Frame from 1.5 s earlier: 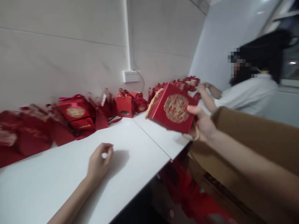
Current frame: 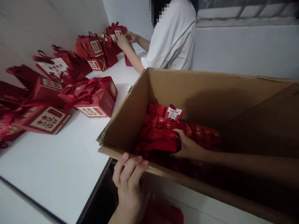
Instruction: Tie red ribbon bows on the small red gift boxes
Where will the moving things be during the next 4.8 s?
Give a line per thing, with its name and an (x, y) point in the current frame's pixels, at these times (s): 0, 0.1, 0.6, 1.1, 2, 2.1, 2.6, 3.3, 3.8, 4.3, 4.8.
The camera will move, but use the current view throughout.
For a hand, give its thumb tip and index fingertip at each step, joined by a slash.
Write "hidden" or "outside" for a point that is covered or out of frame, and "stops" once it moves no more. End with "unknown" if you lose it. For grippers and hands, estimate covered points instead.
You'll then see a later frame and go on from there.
red gift box with round gold emblem: (161, 141) (151, 142) (141, 131) hidden hidden hidden hidden hidden hidden hidden hidden
red gift box with gold characters and ribbon: (43, 116) (43, 116) (43, 116) (42, 126) outside outside hidden hidden hidden hidden hidden
left hand: (142, 165)/(148, 163) (141, 165)/(146, 161) (156, 174)/(151, 156) outside unknown
right hand: (169, 156)/(170, 131) (157, 158)/(157, 132) (137, 112)/(139, 115) (21, 148)/(26, 114) unknown

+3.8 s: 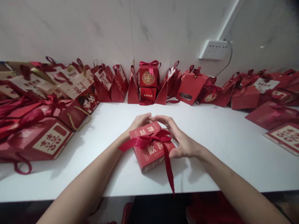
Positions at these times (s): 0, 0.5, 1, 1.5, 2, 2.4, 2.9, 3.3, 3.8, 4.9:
red gift box with gold characters and ribbon: (151, 147) (153, 144) (155, 155) (174, 190) (168, 202) (153, 163) (157, 166) (163, 177) (164, 187) (165, 186)
left hand: (154, 114)/(155, 121) (133, 123)/(125, 144) (70, 99)/(71, 115) unknown
right hand: (165, 157)/(155, 117) (172, 124)/(175, 138) (250, 85)/(262, 105) (198, 53)/(180, 51) unknown

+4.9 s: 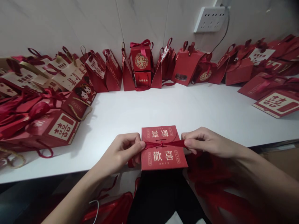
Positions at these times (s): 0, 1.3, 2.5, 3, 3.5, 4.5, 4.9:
red gift box with gold characters and ribbon: (163, 148) (163, 157) (161, 158) (163, 159) (163, 154) (163, 160) (165, 158)
left hand: (147, 143)/(136, 156) (145, 145)/(145, 150) (144, 146)/(142, 144) (164, 132)/(158, 134) (151, 127)/(150, 130) (161, 134)/(162, 152) (163, 133)/(171, 145)
right hand: (182, 143)/(197, 157) (163, 134)/(157, 141) (160, 132)/(157, 131) (159, 134)/(153, 134) (162, 132)/(159, 133) (165, 131)/(166, 135) (171, 139)/(174, 142)

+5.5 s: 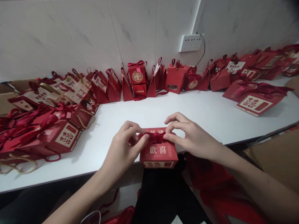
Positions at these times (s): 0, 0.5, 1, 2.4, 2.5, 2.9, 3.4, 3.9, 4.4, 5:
red gift box with gold characters and ribbon: (158, 149) (161, 150) (165, 152) (164, 148) (164, 147) (164, 146) (165, 147) (165, 147) (168, 149) (168, 148)
left hand: (147, 135)/(148, 137) (143, 147)/(145, 151) (148, 149)/(149, 153) (148, 144)/(149, 150) (148, 144)/(149, 151) (147, 141)/(145, 151) (147, 141)/(144, 150) (154, 140)/(155, 137) (163, 151)/(173, 143) (162, 151)/(171, 140)
right hand: (165, 134)/(169, 139) (176, 148)/(180, 152) (150, 138)/(152, 142) (181, 150)/(174, 151) (180, 149)/(174, 151) (179, 144)/(176, 149) (182, 144)/(180, 151) (183, 124)/(178, 137) (174, 125)/(175, 129) (159, 117)/(162, 120)

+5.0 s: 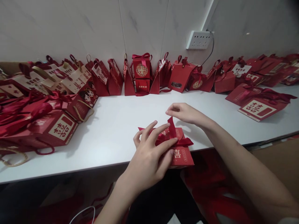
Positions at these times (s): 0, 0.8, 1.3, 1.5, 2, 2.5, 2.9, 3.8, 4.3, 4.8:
red gift box with gold characters and ribbon: (173, 148) (174, 147) (175, 148) (172, 146) (171, 146) (171, 145) (171, 146) (154, 135) (157, 134) (165, 138)
left hand: (167, 151)/(178, 140) (166, 150)/(177, 138) (170, 150)/(170, 121) (158, 138)/(150, 121) (155, 134)/(149, 147) (154, 135)/(151, 148) (155, 145)/(146, 136) (138, 135)/(136, 136) (140, 145)/(139, 154) (171, 159)/(168, 170)
right hand: (164, 115)/(167, 118) (156, 119)/(162, 124) (193, 129)/(196, 147) (191, 135)/(196, 154) (185, 135)/(192, 149) (186, 132)/(193, 146) (197, 130)/(187, 138) (175, 143)/(176, 126) (159, 151)/(171, 115) (165, 155)/(190, 125)

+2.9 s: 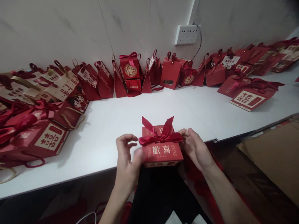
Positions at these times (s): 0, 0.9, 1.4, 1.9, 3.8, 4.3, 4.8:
red gift box with gold characters and ribbon: (161, 146) (144, 137) (148, 135) (154, 139) (200, 169) (217, 179) (194, 173)
left hand: (144, 147)/(136, 139) (127, 139)/(126, 139) (130, 149)/(130, 158) (160, 160)/(159, 171) (225, 218)/outside (181, 174)/(188, 173) (169, 166)/(176, 156)
right hand: (186, 128)/(178, 136) (165, 143)/(166, 125) (151, 153)/(161, 115) (157, 156)/(177, 124) (194, 185)/(242, 148) (205, 187)/(266, 157) (192, 185)/(227, 146)

